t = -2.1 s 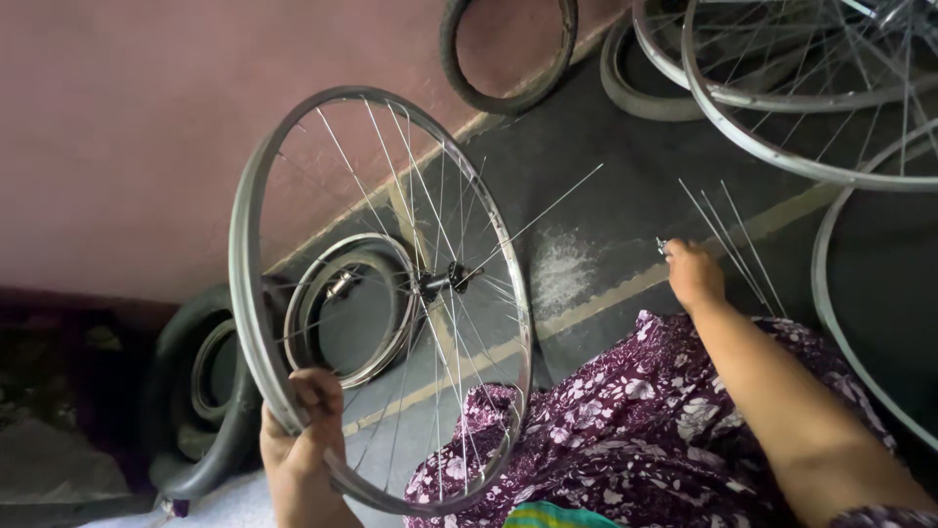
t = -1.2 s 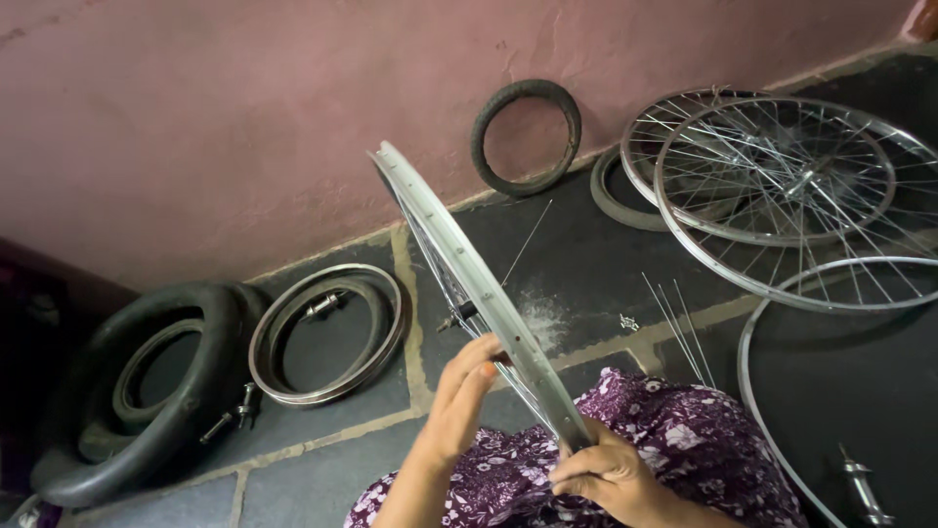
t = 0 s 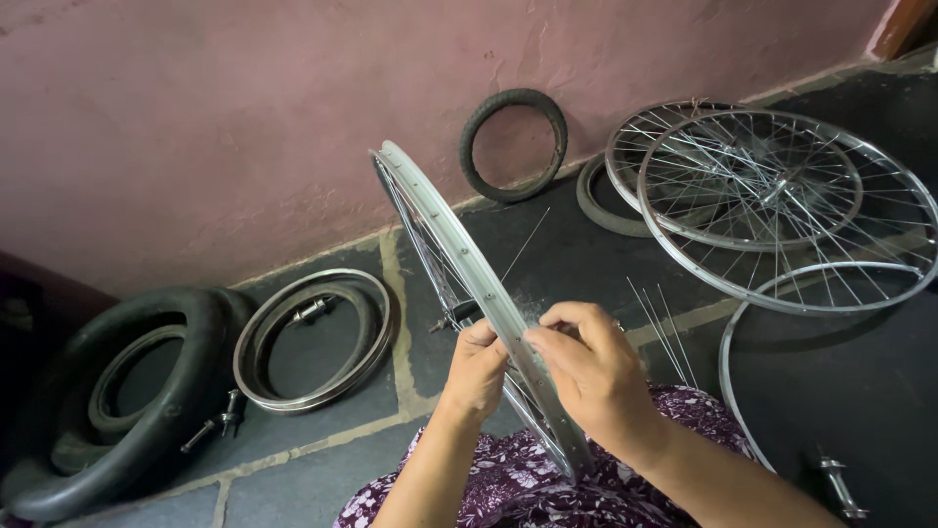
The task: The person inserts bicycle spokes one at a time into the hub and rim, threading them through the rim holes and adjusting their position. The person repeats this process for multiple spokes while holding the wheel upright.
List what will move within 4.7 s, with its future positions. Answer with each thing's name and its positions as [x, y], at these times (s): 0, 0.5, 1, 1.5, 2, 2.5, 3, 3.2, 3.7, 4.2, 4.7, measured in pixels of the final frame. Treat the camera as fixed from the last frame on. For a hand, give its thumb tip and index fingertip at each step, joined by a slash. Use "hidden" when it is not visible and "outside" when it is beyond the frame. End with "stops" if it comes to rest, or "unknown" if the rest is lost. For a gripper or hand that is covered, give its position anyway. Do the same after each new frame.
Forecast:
left hand: [513, 336]/[524, 328] [511, 336]/[523, 326] [514, 333]/[525, 328] [516, 344]/[530, 332] [519, 340]/[531, 337] [519, 338]/[534, 344] [516, 344]/[531, 346] [515, 345]/[527, 339] [516, 351]/[518, 330] [519, 356]/[525, 348] [513, 362]/[522, 346]
right hand: [542, 344]/[533, 330] [526, 349]/[512, 330] [533, 351]/[522, 333] [532, 365]/[525, 345] [577, 414]/[580, 377] [573, 454]/[584, 411] [570, 457]/[579, 417] [569, 457]/[576, 415] [571, 459]/[576, 420] [568, 462]/[574, 423] [567, 466]/[573, 427]

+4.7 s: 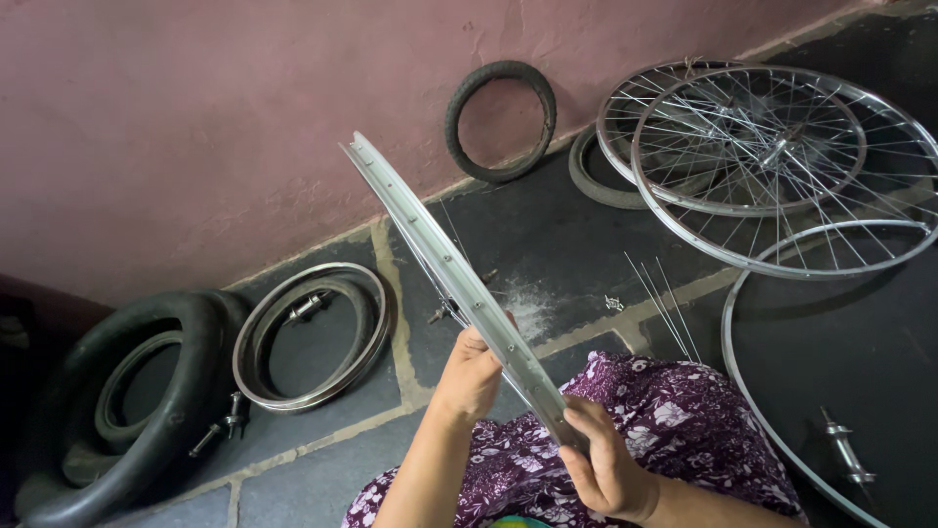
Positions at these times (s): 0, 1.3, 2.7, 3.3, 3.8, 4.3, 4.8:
silver spoked bicycle wheel with black hub: [463, 293] [420, 296] [428, 262] [427, 279] [428, 282] [425, 293] [417, 297]
left hand: [506, 350]/[514, 332] [439, 401]/[402, 327] [342, 343]/[347, 287] [368, 374]/[364, 323] [374, 380]/[366, 332] [371, 411]/[362, 368] [369, 430]/[361, 385]
right hand: [569, 450]/[572, 411] outside [475, 347]/[459, 325] [443, 281]/[402, 249] [434, 280]/[413, 256] [424, 268]/[415, 259] [419, 270]/[417, 255]

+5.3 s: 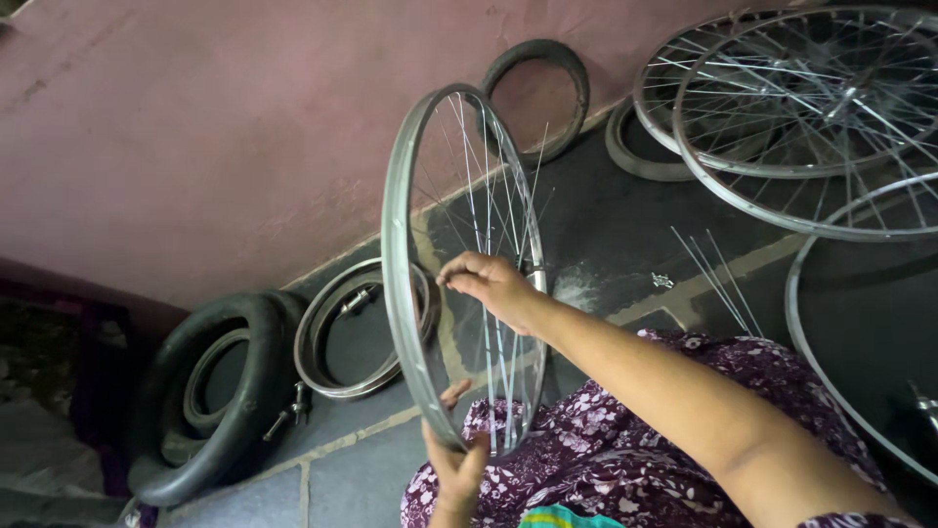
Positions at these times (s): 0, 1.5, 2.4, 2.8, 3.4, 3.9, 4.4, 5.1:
silver spoked bicycle wheel with black hub: [466, 271] [419, 288] [412, 282] [445, 263] [501, 261] [499, 268] [509, 273] [494, 276]
left hand: [487, 431]/[449, 388] [399, 436]/[378, 423] [365, 407]/[354, 384] [446, 357]/[434, 340] [537, 339]/[568, 323] [560, 329]/[568, 331] [557, 322]/[568, 317] [559, 321]/[567, 311]
right hand: [451, 285]/[440, 283] [661, 290]/[667, 279] [669, 262]/[675, 261] [639, 311]/[633, 310] [598, 460]/[595, 454] [603, 475]/[607, 467] [612, 345]/[602, 326] [560, 331]/[557, 315]

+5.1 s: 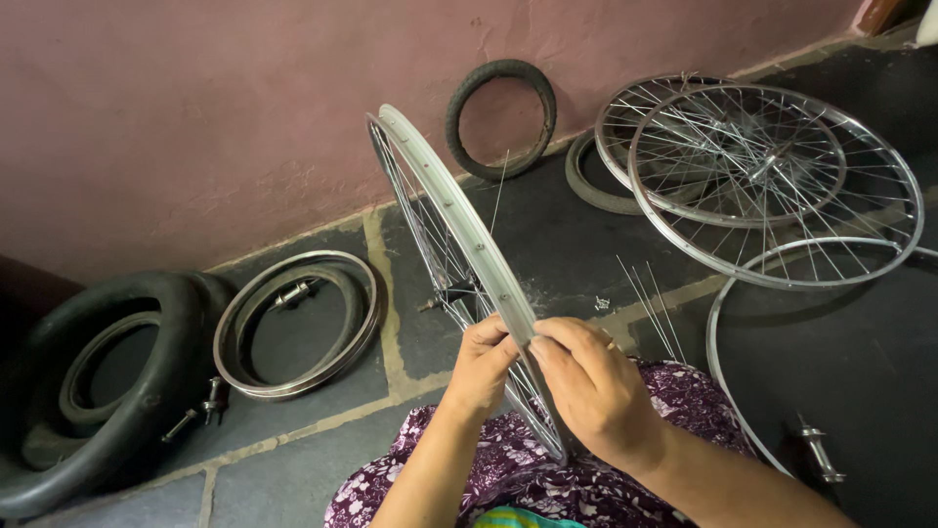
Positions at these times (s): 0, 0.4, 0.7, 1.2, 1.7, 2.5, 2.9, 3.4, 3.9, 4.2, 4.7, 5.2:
silver spoked bicycle wheel with black hub: [469, 286] [470, 286] [469, 287] [459, 289] [458, 287] [454, 287] [453, 289] [455, 287] [427, 287] [387, 298] [379, 303] [397, 295]
left hand: [523, 337]/[532, 328] [522, 339]/[533, 329] [517, 343]/[530, 327] [506, 346]/[520, 345] [503, 349]/[515, 346] [499, 350]/[513, 353] [498, 352]/[512, 354] [498, 350]/[509, 354] [386, 356]/[421, 319] [363, 419]/[335, 369] [339, 430]/[319, 381] [370, 425]/[351, 375]
right hand: [535, 348]/[536, 332] [536, 362]/[530, 345] [530, 364]/[529, 343] [543, 401]/[554, 359] [540, 443]/[554, 399] [535, 445]/[546, 403] [534, 447]/[541, 404] [533, 445]/[542, 401] [458, 483]/[464, 427] [472, 343]/[473, 306] [437, 228]/[463, 195] [386, 299]/[397, 296]

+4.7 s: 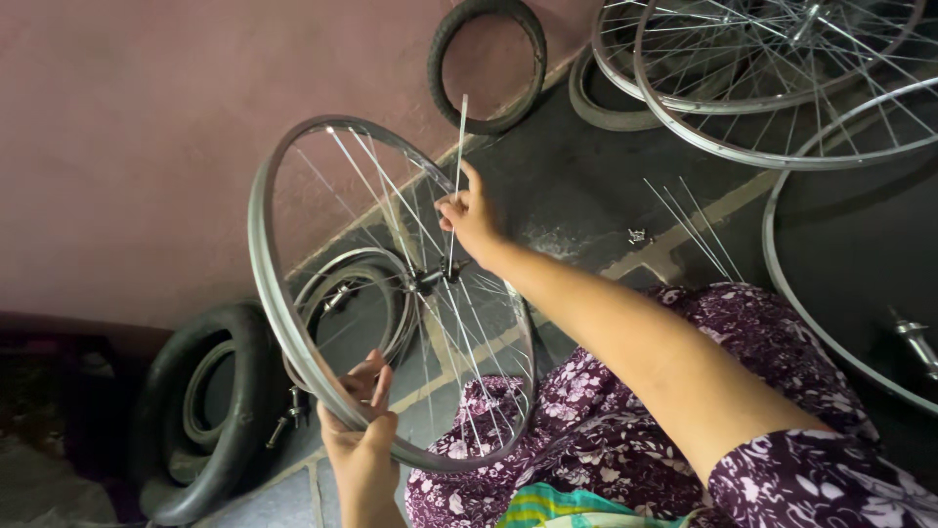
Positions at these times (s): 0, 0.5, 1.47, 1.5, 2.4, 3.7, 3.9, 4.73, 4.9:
silver spoked bicycle wheel with black hub: [393, 293] [411, 281] [427, 273] [427, 272] [432, 274] [399, 271] [398, 274] [444, 265] [460, 268]
left hand: [385, 420]/[355, 380] [413, 410]/[382, 368] [434, 412]/[414, 373] [435, 412]/[416, 372] [419, 340]/[377, 298] [375, 408]/[374, 380] [370, 409]/[375, 400] [540, 306]/[518, 288] [529, 359]/[540, 297]
right hand: [439, 201]/[457, 160] [404, 286]/[415, 280] [361, 277]/[359, 234] [356, 281]/[359, 225] [415, 285]/[410, 272] [651, 241]/[650, 238] [646, 226]/[654, 223] [594, 418]/[589, 412] [609, 418]/[604, 412]

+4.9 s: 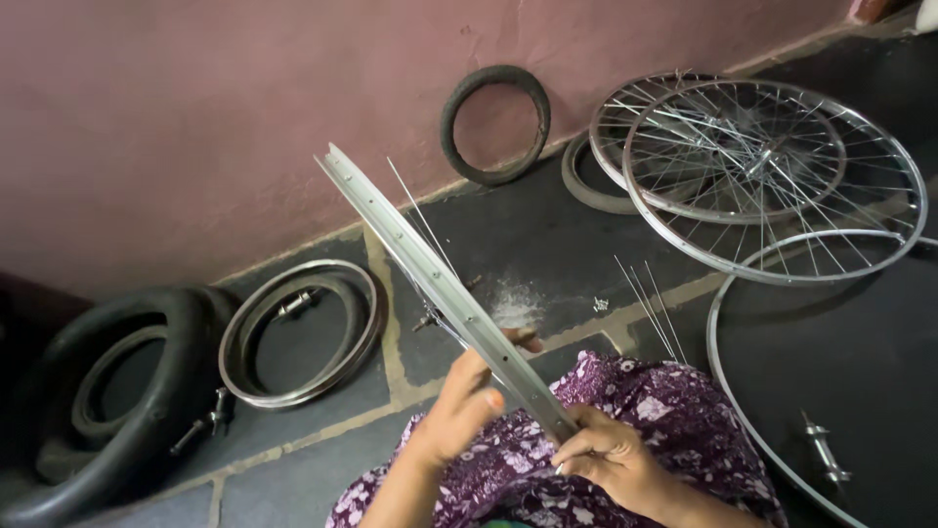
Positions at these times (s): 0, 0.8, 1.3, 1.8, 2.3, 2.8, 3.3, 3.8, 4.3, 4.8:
left hand: [504, 395]/[520, 340] [515, 354]/[522, 353] [516, 342]/[523, 337] [513, 343]/[523, 331] [512, 345]/[521, 335] [509, 350]/[520, 339] [513, 353]/[524, 343] [514, 358]/[522, 349] [509, 356]/[514, 329] [503, 352]/[513, 335]
right hand: [556, 471]/[553, 465] [567, 474]/[561, 467] [564, 365]/[557, 350] [526, 359]/[515, 337] [529, 355]/[521, 336] [524, 369]/[518, 347] [560, 418]/[575, 381] [566, 435]/[574, 396] [563, 436]/[567, 397] [562, 437]/[564, 399]

